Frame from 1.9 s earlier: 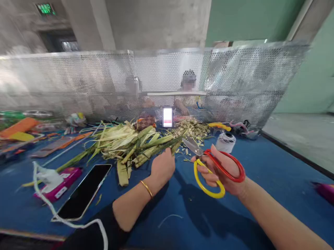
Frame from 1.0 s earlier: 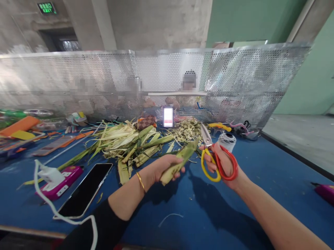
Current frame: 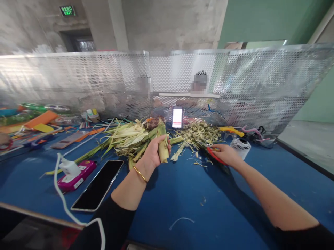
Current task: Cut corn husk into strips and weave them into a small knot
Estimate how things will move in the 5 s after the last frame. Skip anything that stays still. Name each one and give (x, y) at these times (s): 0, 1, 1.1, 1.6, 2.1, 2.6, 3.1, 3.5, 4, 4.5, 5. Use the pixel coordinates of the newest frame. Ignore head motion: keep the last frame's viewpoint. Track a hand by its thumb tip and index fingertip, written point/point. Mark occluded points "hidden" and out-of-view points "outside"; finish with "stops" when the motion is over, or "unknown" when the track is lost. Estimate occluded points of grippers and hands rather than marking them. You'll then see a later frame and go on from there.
red and yellow scissors: (213, 154) (218, 159) (217, 160) (219, 161) (231, 166) stops
layered corn husk bundle: (163, 142) (169, 147) (171, 147) (138, 131) (174, 135) (181, 153) (192, 153) (195, 155) (196, 159) (177, 151) (172, 147)
narrow pale husk leaf: hidden hidden hidden hidden (199, 158) (228, 138) (230, 148) stops
small olive husk piece: hidden hidden hidden hidden hidden hidden hidden hidden hidden (218, 162) (226, 149)
left hand: (166, 137)/(168, 138) (177, 149)/(173, 147) (179, 148)/(176, 148) (147, 133)/(142, 134) (181, 140)/(175, 137) (172, 140)/(185, 149) (192, 154)/(189, 154) (195, 156)/(192, 156) (195, 158)/(191, 158) (175, 146)/(174, 145) (166, 147)/(167, 148)
right hand: (211, 152)/(208, 150) (218, 159)/(217, 153) (218, 160)/(217, 155) (219, 160)/(218, 158) (200, 159)/(197, 151) (220, 146)/(221, 140) (190, 172)/(192, 162) (192, 164)/(192, 164) (200, 158)/(205, 162) (210, 149)/(213, 151) (225, 145)/(223, 143)

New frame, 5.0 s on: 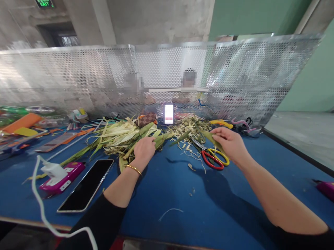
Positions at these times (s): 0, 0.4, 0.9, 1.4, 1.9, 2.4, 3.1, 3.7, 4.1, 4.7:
red and yellow scissors: (211, 156) (211, 156) (211, 156) (209, 153) (207, 150) (207, 154) (210, 158) (213, 153) (207, 151) (202, 159)
layered corn husk bundle: (159, 142) (159, 155) stops
small olive husk piece: (213, 140) (190, 157) (188, 165) (178, 158) (169, 148) (173, 152) (168, 147) (168, 147) (171, 148) (180, 151)
left hand: (155, 143)/(157, 144) (190, 155)/(189, 160) (192, 168)/(186, 165) (182, 157)/(176, 155) (173, 146)/(167, 145) (178, 152)/(171, 148) (171, 147)/(171, 144) (171, 146)/(171, 144) (174, 149)/(174, 147) (183, 154)/(176, 153)
right hand: (211, 137)/(210, 135) (190, 154)/(191, 148) (201, 141)/(202, 146) (216, 162)/(208, 151) (200, 151)/(198, 148) (195, 154)/(198, 156) (200, 158)/(201, 158) (206, 154)/(204, 152) (199, 152)/(197, 151) (193, 156)/(191, 156)

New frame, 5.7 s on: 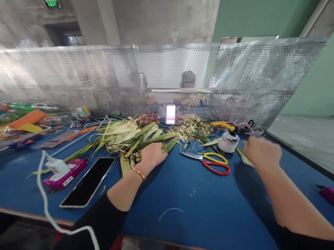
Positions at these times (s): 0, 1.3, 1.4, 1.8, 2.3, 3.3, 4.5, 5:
layered corn husk bundle: (168, 146) (180, 152) (181, 151) (185, 149) (184, 149) (179, 142) (184, 168) (187, 166)
broad green husk leaf: hidden hidden hidden hidden hidden hidden (217, 176) (231, 167)
left hand: (168, 154)/(166, 152) (195, 160)/(190, 156) (192, 159)/(187, 154) (186, 153)/(185, 154) (181, 146)/(180, 148) (187, 149)/(187, 146) (184, 150)/(189, 154) (184, 148)/(188, 153)
right hand: (240, 137)/(242, 141) (189, 163)/(195, 169) (190, 160)/(196, 168) (191, 155)/(196, 161) (190, 159)/(195, 164) (193, 159)/(188, 153) (213, 142)/(215, 143) unknown

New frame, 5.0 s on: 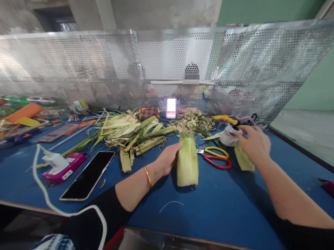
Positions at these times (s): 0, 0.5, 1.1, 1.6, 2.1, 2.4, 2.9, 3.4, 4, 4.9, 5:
layered corn husk bundle: (187, 160) (191, 158) (187, 158) (153, 150) stops
broad green husk leaf: (231, 160) (242, 150) stops
long pale green husk leaf: hidden hidden (199, 158) (208, 145) (172, 138) (168, 141) (171, 144) (174, 146) (182, 149) (196, 172) (196, 174)
thin green husk scrap: hidden hidden hidden (198, 166) (198, 166) (190, 171) (196, 131) hidden hidden hidden hidden
left hand: (185, 142)/(189, 147) (192, 151)/(194, 146) (186, 141)/(185, 143) (165, 133)/(159, 117) (174, 135)/(174, 138) (170, 137)/(170, 138) (171, 138)/(172, 140) (174, 139)/(175, 142) (186, 141)/(184, 143) (189, 147)/(191, 150) (190, 149)/(192, 151)

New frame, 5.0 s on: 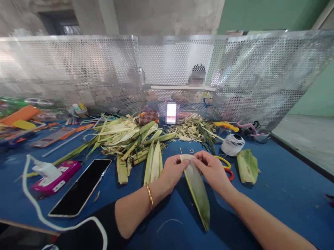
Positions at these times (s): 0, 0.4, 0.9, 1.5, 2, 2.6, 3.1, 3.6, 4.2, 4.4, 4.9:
long pale green husk leaf: (197, 190) (196, 196) (195, 198) (191, 197) (189, 191) (186, 189) (182, 187) (183, 189) (180, 191) (185, 190) (192, 195)
long torn husk strip: hidden hidden hidden hidden hidden (195, 171) (200, 210) (202, 182) (202, 161) (205, 159) (202, 159)
left hand: (190, 161)/(193, 163) (190, 157)/(189, 162) (193, 159)/(192, 165) (192, 157)/(190, 163) (191, 156)/(191, 162) (184, 153)/(183, 162) (184, 153)/(183, 161) (187, 155)/(185, 163) (191, 161)/(186, 165) (190, 159)/(189, 167) (190, 160)/(191, 164)
right hand: (191, 158)/(193, 162) (190, 159)/(193, 165) (191, 160)/(194, 163) (192, 160)/(194, 163) (191, 159)/(194, 165) (200, 171)/(197, 174) (229, 226)/(229, 219) unknown

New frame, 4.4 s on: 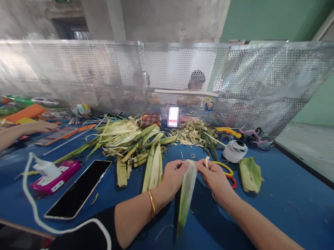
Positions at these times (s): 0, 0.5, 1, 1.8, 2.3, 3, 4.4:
long pale green husk leaf: (186, 196) (193, 202) (194, 204) (194, 205) (193, 204) (196, 201) (185, 192)
long torn husk strip: (207, 164) (204, 165) (206, 164) (205, 165) (208, 164) (208, 166) (291, 174)
left hand: (192, 164)/(191, 172) (192, 164)/(192, 169) (193, 164)/(193, 171) (192, 165)/(193, 172) (192, 163)/(193, 169) (191, 163)/(190, 170) (184, 159)/(183, 169)
right hand: (194, 161)/(199, 170) (194, 165)/(195, 171) (193, 166)/(195, 170) (194, 167)/(197, 171) (192, 165)/(196, 169) (192, 165)/(195, 171) (245, 184)/(239, 174)

